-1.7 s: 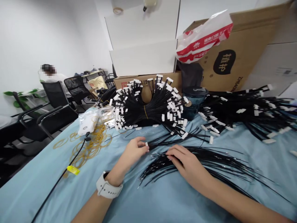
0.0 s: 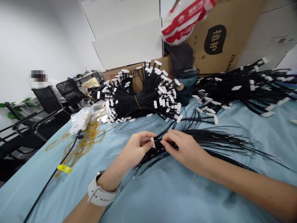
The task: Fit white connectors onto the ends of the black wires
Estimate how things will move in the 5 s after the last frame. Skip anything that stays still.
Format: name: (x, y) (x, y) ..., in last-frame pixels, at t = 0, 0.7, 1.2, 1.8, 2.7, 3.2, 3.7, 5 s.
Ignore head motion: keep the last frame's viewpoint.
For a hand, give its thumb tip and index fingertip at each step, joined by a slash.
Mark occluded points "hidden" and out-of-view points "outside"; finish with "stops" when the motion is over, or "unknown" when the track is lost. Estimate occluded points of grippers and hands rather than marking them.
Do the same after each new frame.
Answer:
black wire harness with white connectors: (174, 127) (175, 128) (175, 127) (176, 129) (176, 130) (175, 131) (176, 130) (183, 135)
left hand: (155, 142)/(158, 138) (156, 144)/(159, 139) (156, 145)/(159, 140) (157, 146)/(161, 141) (158, 148)/(162, 144) (155, 145)/(159, 140) (157, 145)/(159, 141) (165, 156)/(170, 156)
right hand: (164, 141)/(166, 147) (165, 141)/(166, 147) (166, 140)/(166, 146) (165, 142)/(166, 148) (163, 143)/(165, 149) (171, 147)/(170, 155) (173, 147)/(175, 154) (168, 151)/(167, 157)

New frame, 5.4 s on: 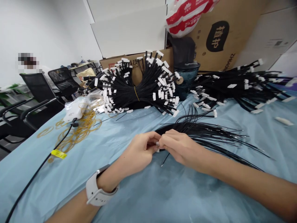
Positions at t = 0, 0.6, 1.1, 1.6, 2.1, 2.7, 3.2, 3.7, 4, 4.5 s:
black wire harness with white connectors: (179, 126) (177, 120) (171, 121) (172, 120) (174, 121) (174, 121) (174, 121) (176, 123) (178, 121) (180, 123)
left hand: (159, 147)/(165, 146) (155, 135)/(160, 131) (150, 127)/(148, 123) (159, 129)/(154, 126) (155, 135)/(155, 129) (156, 134)/(155, 129) (156, 136)/(155, 129) (157, 138)/(157, 131) (160, 139)/(160, 132) (161, 140)/(162, 134)
right hand: (165, 141)/(163, 150) (164, 132)/(158, 132) (163, 146)/(164, 141) (162, 137)/(160, 138) (164, 136)/(162, 142) (165, 135)/(167, 142) (165, 136)/(166, 143) (165, 135)/(165, 141) (166, 137)/(163, 139) (163, 140)/(164, 143)

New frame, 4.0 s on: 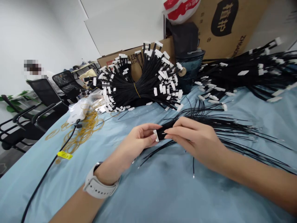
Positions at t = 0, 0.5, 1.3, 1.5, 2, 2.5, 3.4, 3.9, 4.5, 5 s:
black wire harness with white connectors: (182, 116) (184, 117) (183, 117) (183, 116) (180, 125) (180, 122) (187, 124) stops
left hand: (163, 136)/(162, 128) (164, 137)/(165, 130) (164, 136)/(165, 132) (163, 138)/(167, 134) (159, 133)/(161, 128) (158, 135)/(159, 127) (167, 139)/(167, 134) (167, 139)/(169, 134) (168, 143)/(168, 136) (170, 146)/(170, 137)
right hand: (169, 133)/(167, 136) (166, 137)/(168, 140) (166, 136)/(166, 140) (166, 136)/(166, 141) (182, 119)/(172, 119) (183, 150)/(180, 160) (183, 144)/(182, 150) (181, 145)/(180, 153) (186, 146)/(180, 151) (186, 144)/(182, 151)

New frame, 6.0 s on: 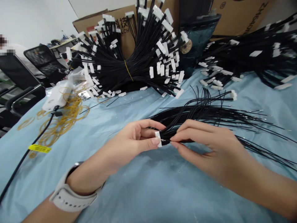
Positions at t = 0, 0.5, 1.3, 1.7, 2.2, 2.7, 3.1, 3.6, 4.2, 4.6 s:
black wire harness with white connectors: (189, 115) (191, 116) (194, 119) (197, 118) (196, 119) (197, 117) (197, 115) (202, 114) (201, 120) (198, 130)
left hand: (166, 141)/(166, 130) (167, 145)/(166, 132) (163, 151)/(171, 139) (165, 146)/(170, 133) (167, 142)/(168, 130) (168, 144)/(169, 132) (167, 145)/(168, 131) (164, 146)/(166, 127) (150, 136)/(151, 121) (147, 138)/(150, 127)
right hand: (176, 139)/(174, 146) (185, 146)/(177, 150) (189, 159)/(179, 170) (188, 154)/(177, 162) (182, 153)/(170, 148) (184, 152)/(174, 153) (184, 146)/(176, 153) (171, 139)/(166, 147) (182, 166)/(164, 167) (154, 163)/(148, 160)

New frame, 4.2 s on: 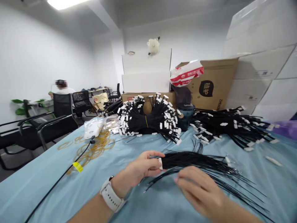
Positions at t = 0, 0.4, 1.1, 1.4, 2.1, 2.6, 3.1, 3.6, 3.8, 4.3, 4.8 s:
black wire harness with white connectors: (193, 159) (191, 165) (191, 161) (191, 154) (187, 151) (182, 150) (183, 151) (184, 150) (183, 149) (181, 151) (183, 151)
left hand: (164, 165)/(163, 156) (162, 166)/(163, 160) (165, 162)/(164, 153) (166, 160)/(164, 158) (162, 156)/(160, 156) (161, 153)/(159, 154) (159, 155)/(158, 157) (160, 153)/(159, 154) (160, 153)/(160, 154) (160, 155)/(160, 155) (162, 158)/(162, 157)
right hand: (183, 184)/(173, 185) (165, 189)/(161, 189) (166, 178)/(162, 178) (168, 174)/(165, 177) (167, 160)/(173, 171) (171, 165)/(174, 173) (173, 164)/(173, 170) (171, 161)/(172, 167) (172, 159)/(171, 165) (169, 163)/(167, 165) (167, 165)/(167, 169)

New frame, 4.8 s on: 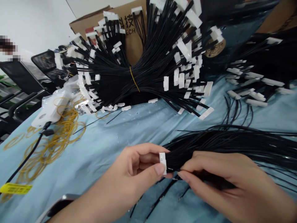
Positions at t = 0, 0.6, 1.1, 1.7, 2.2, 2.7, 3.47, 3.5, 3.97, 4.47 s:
black wire harness with white connectors: (225, 143) (230, 144) (233, 146) (262, 165) (281, 198) (283, 183) (256, 168) (254, 167) (204, 130) (211, 128)
left hand: (169, 161)/(169, 154) (172, 164)/(171, 156) (178, 174)/(180, 168) (182, 178)/(183, 159) (176, 176)/(179, 166) (177, 175)/(184, 164) (157, 158)/(150, 160) (154, 152)/(148, 158) (98, 133)/(101, 142) (73, 139)/(86, 150)
right hand: (181, 169)/(182, 183) (179, 174)/(184, 187) (176, 181)/(176, 167) (187, 186)/(188, 183) (195, 183)/(198, 182) (186, 174)/(193, 184) (215, 159)/(210, 146) (215, 159)/(210, 146) (239, 125)/(230, 119) (276, 115)/(289, 126)

